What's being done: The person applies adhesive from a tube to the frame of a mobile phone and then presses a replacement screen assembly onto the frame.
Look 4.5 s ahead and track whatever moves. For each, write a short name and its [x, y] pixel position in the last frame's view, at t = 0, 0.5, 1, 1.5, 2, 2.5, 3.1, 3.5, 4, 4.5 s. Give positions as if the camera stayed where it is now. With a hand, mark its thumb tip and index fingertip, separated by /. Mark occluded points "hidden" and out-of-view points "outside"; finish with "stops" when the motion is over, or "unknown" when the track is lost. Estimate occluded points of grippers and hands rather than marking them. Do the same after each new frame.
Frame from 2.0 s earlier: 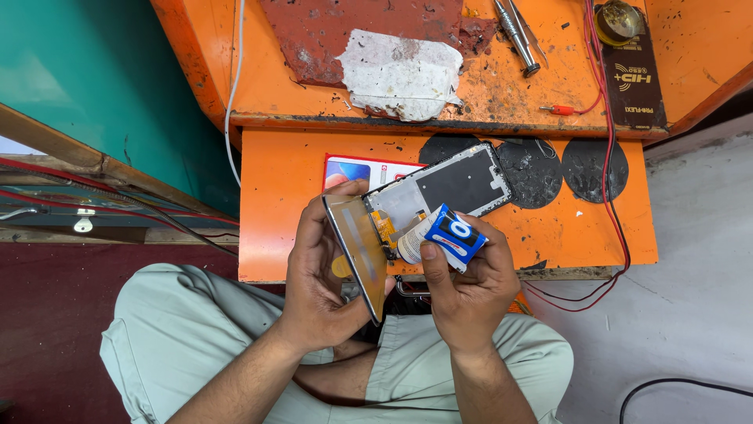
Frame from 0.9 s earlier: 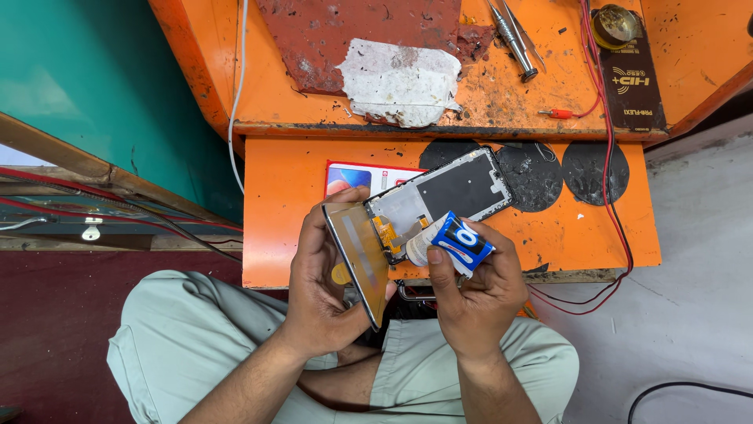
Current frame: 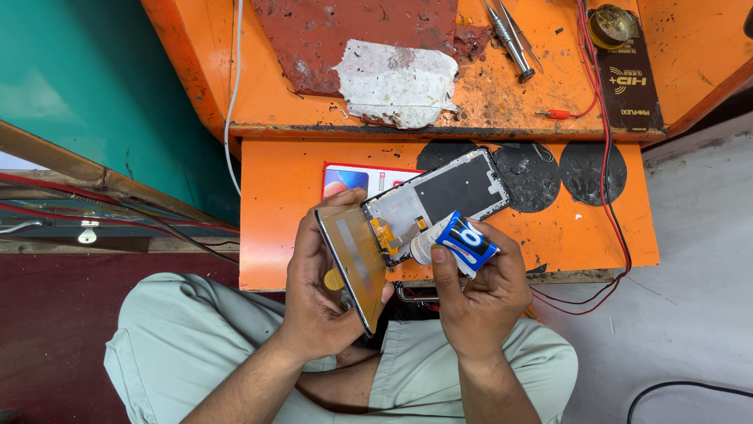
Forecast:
blue and white adhesive tube: [454, 243] [458, 241] [459, 241] [468, 239] [477, 237] [480, 238] [484, 235] [484, 234] [489, 233] [499, 230]
right hand: [442, 250]/[470, 227] [445, 250]/[474, 225] [445, 251]/[476, 227] [454, 247]/[485, 225] [462, 243]/[494, 222] [465, 243]/[497, 223] [473, 238]/[505, 219] [471, 240]/[504, 220] [477, 239]/[509, 219] [484, 234]/[517, 215]

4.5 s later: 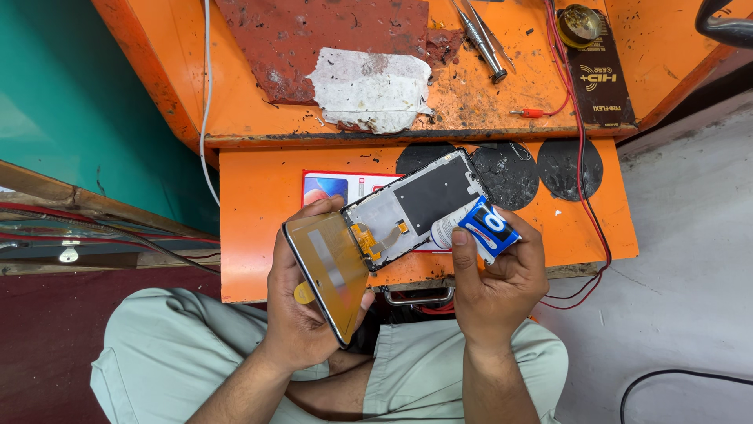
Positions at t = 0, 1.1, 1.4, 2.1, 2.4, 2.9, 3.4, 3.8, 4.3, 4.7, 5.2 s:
blue and white adhesive tube: [475, 228] [490, 224] [491, 224] [496, 223] [502, 220] [502, 220] [508, 219] [515, 217] [511, 214] [518, 215] [521, 213]
right hand: [461, 233]/[492, 213] [476, 227]/[506, 211] [478, 228]/[508, 210] [484, 225]/[514, 208] [487, 224]/[519, 208] [488, 223]/[520, 206] [492, 221]/[525, 206] [499, 221]/[532, 206] [498, 219]/[530, 203] [505, 217]/[539, 202] [508, 214]/[543, 201]

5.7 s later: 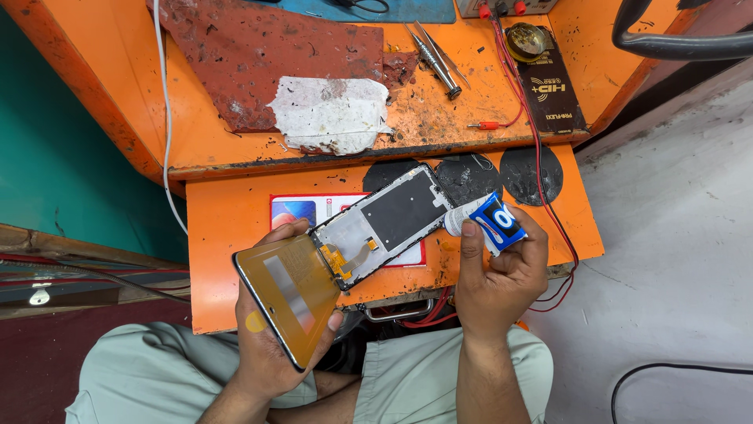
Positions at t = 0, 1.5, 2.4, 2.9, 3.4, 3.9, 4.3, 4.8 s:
blue and white adhesive tube: [486, 221] [498, 216] [505, 214] [506, 213] [509, 213] [505, 213] stops
right hand: [469, 224]/[503, 211] [482, 218]/[514, 206] [489, 215]/[523, 204] [492, 215]/[526, 205] [494, 214]/[528, 204] [491, 215]/[525, 206] stops

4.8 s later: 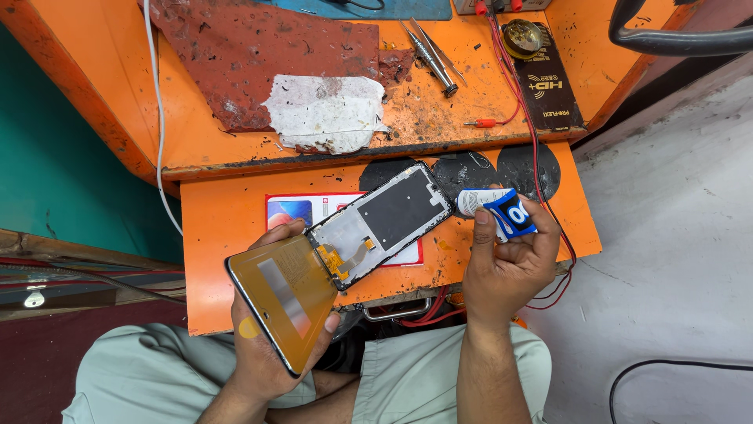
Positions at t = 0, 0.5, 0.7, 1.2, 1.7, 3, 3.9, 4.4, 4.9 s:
blue and white adhesive tube: [498, 211] [495, 210] [499, 212] [501, 212] [502, 215] [479, 262] [471, 257] [484, 225] [517, 288]
replacement phone screen: [282, 298] [282, 300] [283, 298] [282, 298] [283, 297] [422, 226] [394, 216] [408, 220] [402, 218]
open phone frame: [379, 224] [378, 224] [379, 225] [379, 224] [378, 225] [409, 225] [368, 302] [388, 300] [407, 298]
left hand: [333, 311]/[285, 236] [333, 311]/[281, 234] [332, 312]/[284, 235] [334, 311]/[283, 234] [334, 310]/[281, 235] [421, 213]/[398, 215] [387, 198]/[375, 209] [390, 218]/[397, 220] [386, 211]/[400, 209]
right hand: [483, 211]/[518, 203] [482, 211]/[516, 203] [485, 212]/[520, 206] [487, 214]/[522, 208] [490, 216]/[523, 212] [485, 272]/[488, 245] [484, 255]/[464, 226] [508, 214]/[472, 195] [530, 293]/[538, 262]

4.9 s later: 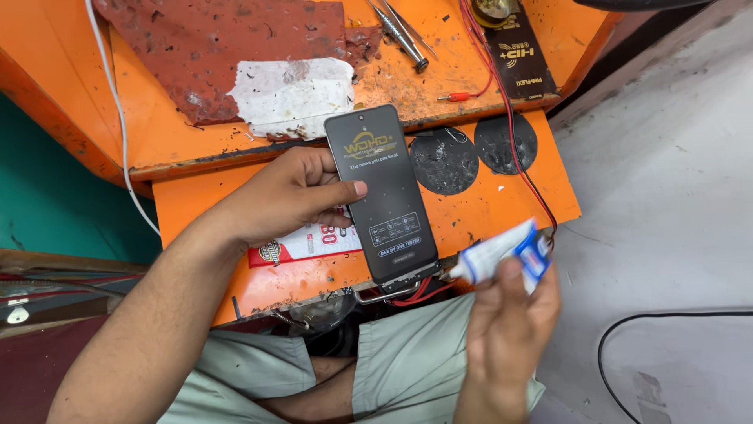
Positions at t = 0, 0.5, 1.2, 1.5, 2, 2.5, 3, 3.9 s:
blue and white adhesive tube: [501, 256] [458, 290] [451, 290] [459, 292] [457, 295] [459, 296] [469, 296] [472, 296]
open phone frame: [392, 275] [410, 272] stops
right hand: [513, 259]/[522, 228] [446, 295]/[479, 274] [437, 293]/[471, 275] [444, 293]/[480, 278] [443, 296]/[479, 280] [444, 296]/[483, 283] [453, 294]/[491, 281] [457, 293]/[495, 282]

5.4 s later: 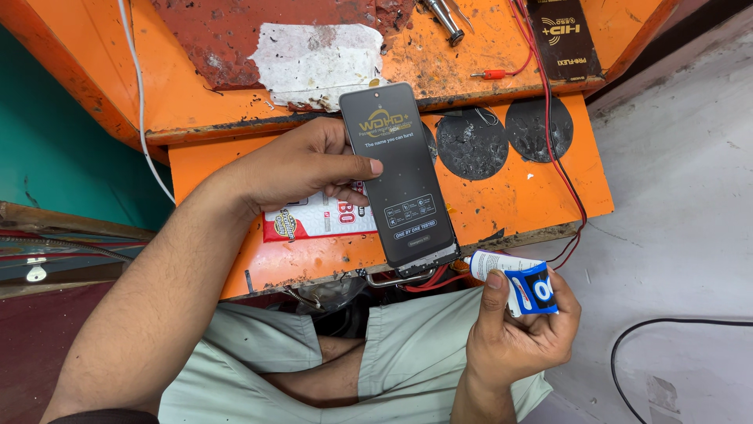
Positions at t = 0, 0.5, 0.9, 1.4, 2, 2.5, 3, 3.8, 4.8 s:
blue and white adhesive tube: [514, 279] [516, 280] [521, 289] [558, 84] outside outside outside outside outside
replacement phone screen: [397, 174] [396, 175] [397, 178] [398, 162] [396, 164] [398, 164] [400, 168] [408, 166] [405, 161]
open phone frame: [428, 260] [428, 261] [427, 262] [429, 253] [427, 251] [428, 252] [427, 259] [433, 196] [433, 196]
left hand: [378, 168]/[389, 171] [378, 168]/[387, 173] [378, 170]/[387, 172] [377, 156]/[390, 157] [376, 155]/[393, 153] [377, 157]/[393, 150] [379, 164]/[395, 161] [390, 137]/[384, 155] [391, 124]/[388, 148]
right hand: [500, 273]/[543, 270] [503, 273]/[546, 272] [514, 279]/[557, 276] [571, 101]/[590, 109] outside outside [511, 168]/[519, 158] [473, 259]/[449, 270] outside

